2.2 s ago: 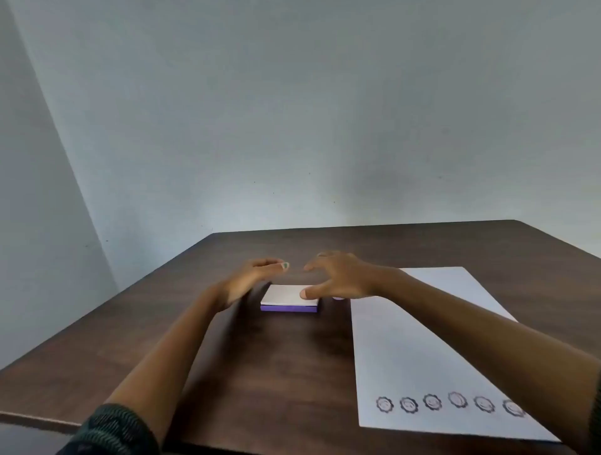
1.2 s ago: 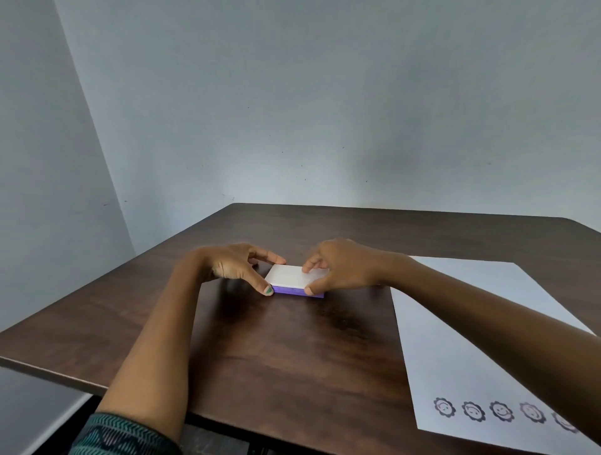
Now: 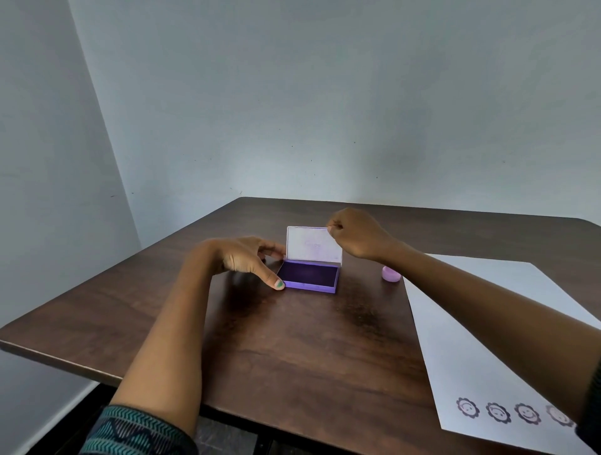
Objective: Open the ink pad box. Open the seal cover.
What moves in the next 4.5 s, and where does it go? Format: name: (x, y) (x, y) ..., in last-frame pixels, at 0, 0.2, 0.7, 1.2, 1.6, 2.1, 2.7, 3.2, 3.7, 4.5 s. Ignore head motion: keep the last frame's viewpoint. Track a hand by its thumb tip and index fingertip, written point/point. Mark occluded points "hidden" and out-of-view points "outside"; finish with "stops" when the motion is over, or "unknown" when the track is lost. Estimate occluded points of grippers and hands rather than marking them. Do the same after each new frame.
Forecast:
purple ink pad box with white hinged lid: (311, 264) (311, 265) (311, 268) (311, 268) (307, 275) stops
small lilac seal stamp: (391, 272) (391, 272) (391, 272) (391, 272) (391, 272) (394, 266) (387, 247) (385, 236) (382, 226) (399, 223)
round lilac seal cap with yellow smiley: (392, 280) (392, 280) (392, 280) (392, 280) (392, 280) (392, 277) (375, 248) (372, 235) (369, 224) (381, 282)
left hand: (283, 287)/(295, 257) (282, 287)/(293, 252) (283, 287)/(290, 252) (283, 286)/(289, 256) (294, 274)/(290, 246) (352, 252)/(349, 238) (380, 260)/(374, 235) (382, 243)/(377, 226) (374, 229)/(375, 219) (392, 278)/(386, 272)
right hand: (341, 229)/(343, 240) (345, 231)/(341, 237) (344, 244)/(341, 252) (346, 248)/(337, 250) (357, 235)/(354, 237) (381, 267)/(385, 265) (390, 249)/(379, 239) (387, 238)/(376, 228) (385, 230)/(377, 216) (401, 224)/(396, 215)

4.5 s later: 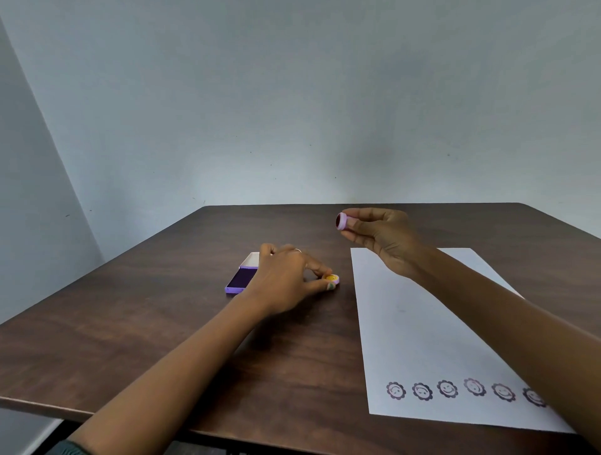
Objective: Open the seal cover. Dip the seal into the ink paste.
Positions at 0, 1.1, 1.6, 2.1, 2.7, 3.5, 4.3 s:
small lilac seal stamp: (344, 221) (286, 251) (240, 270) (240, 274) (239, 276) (241, 275) (231, 286)
left hand: (338, 275)/(335, 270) (222, 297)/(234, 266) (232, 294)/(239, 270) (231, 293)/(239, 270) (232, 295)/(231, 286) stops
right hand: (346, 223)/(342, 214) (287, 249)/(279, 240) (236, 273)/(228, 265) (238, 278)/(227, 269) (238, 277)/(228, 274) (240, 277)/(227, 273) (234, 270)/(233, 285)

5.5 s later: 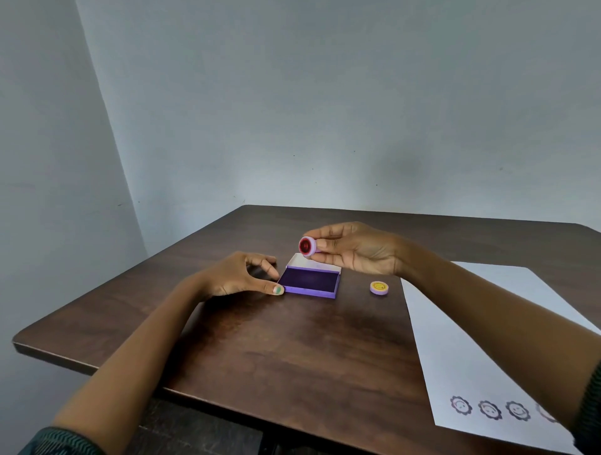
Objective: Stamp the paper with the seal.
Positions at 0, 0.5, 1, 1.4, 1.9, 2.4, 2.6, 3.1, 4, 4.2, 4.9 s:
small lilac seal stamp: (309, 246) (405, 228) (540, 290) outside (597, 386) outside (600, 395) (594, 396) stops
left hand: (282, 291)/(282, 283) (276, 248)/(270, 257) (440, 281)/(433, 265) (483, 341)/(462, 294) (472, 342)/(458, 295) (471, 340)/(457, 295) (472, 341)/(456, 295) (475, 342)/(456, 295) (470, 339)/(456, 295) (470, 341)/(456, 296) (475, 342)/(456, 296)
right hand: (316, 246)/(303, 239) (420, 228)/(403, 221) (548, 293)/(528, 282) (595, 378)/(578, 368) (581, 390)/(564, 380) (582, 400)/(572, 394) (582, 400)/(572, 394) (584, 402)/(568, 397) (593, 398)/(569, 400) (589, 409)/(570, 402) (582, 406)/(564, 396)

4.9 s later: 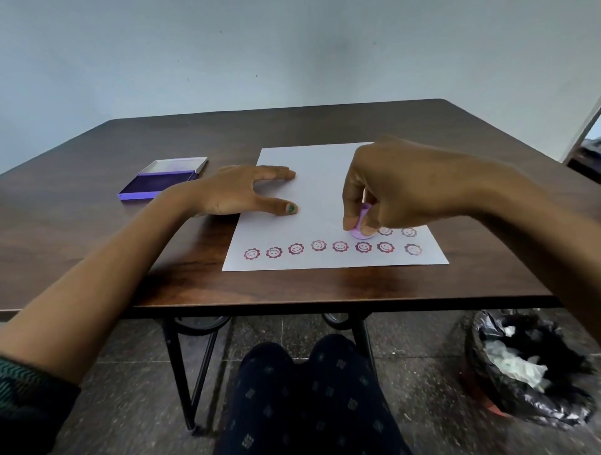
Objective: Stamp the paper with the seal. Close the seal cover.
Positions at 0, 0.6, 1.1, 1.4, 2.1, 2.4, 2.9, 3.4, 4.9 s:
small lilac seal stamp: (362, 224) (375, 176) (267, 88) (267, 100) (267, 119) (266, 117) (266, 116) (261, 110) (259, 124)
round lilac seal cap with yellow smiley: (233, 180) (233, 180) (233, 180) (233, 180) (233, 180) (235, 180) (234, 150) (230, 108) (250, 125)
left hand: (295, 206)/(299, 173) (292, 201)/(298, 171) (250, 148)/(252, 140) (231, 141)/(234, 142) (240, 163)/(236, 154) (239, 168)/(235, 161) (239, 146)/(239, 146) (227, 104)/(236, 96) (251, 128)/(252, 117)
right hand: (354, 233)/(342, 229) (394, 176)/(371, 169) (278, 88)/(263, 76) (274, 102)/(263, 88) (273, 120)/(264, 106) (273, 118)/(265, 105) (273, 117)/(265, 104) (268, 112)/(262, 97) (259, 126)/(256, 112)

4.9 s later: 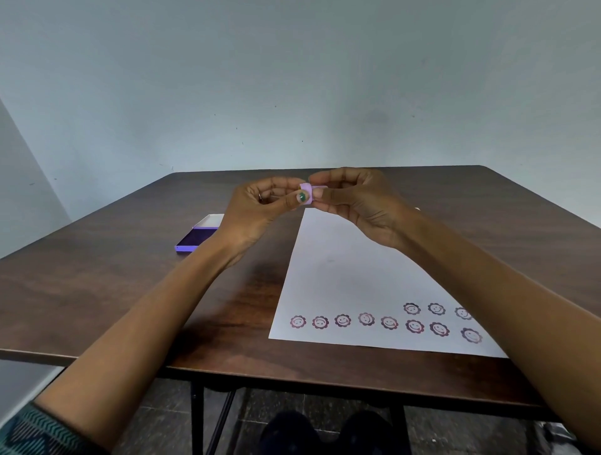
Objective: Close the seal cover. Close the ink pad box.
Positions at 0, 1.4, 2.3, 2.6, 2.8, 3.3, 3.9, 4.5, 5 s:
purple ink pad box with white hinged lid: (201, 234) (201, 234) (201, 234) (201, 234) (206, 230) (203, 229) (193, 226) (182, 237) (188, 237)
small lilac seal stamp: (312, 193) (279, 215) (279, 226) (279, 226) (279, 226) (279, 226) (279, 226) hidden hidden
round lilac seal cap with yellow smiley: (303, 193) (274, 223) (284, 234) (284, 234) (284, 234) (284, 234) (284, 234) hidden hidden
left hand: (303, 196)/(305, 185) (221, 166)/(235, 170) (216, 190)/(214, 190) (205, 254)/(201, 224) (205, 257)/(202, 231) (207, 254)/(200, 230) (205, 251)/(195, 229) (199, 249)/(198, 223) (198, 241)/(203, 224)
right hand: (312, 195)/(310, 183) (278, 212)/(278, 201) (256, 194)/(259, 196) (245, 202)/(251, 210) (246, 204)/(248, 209) (245, 199)/(245, 203) (229, 191)/(221, 190) (215, 232)/(209, 229) (215, 242)/(223, 231)

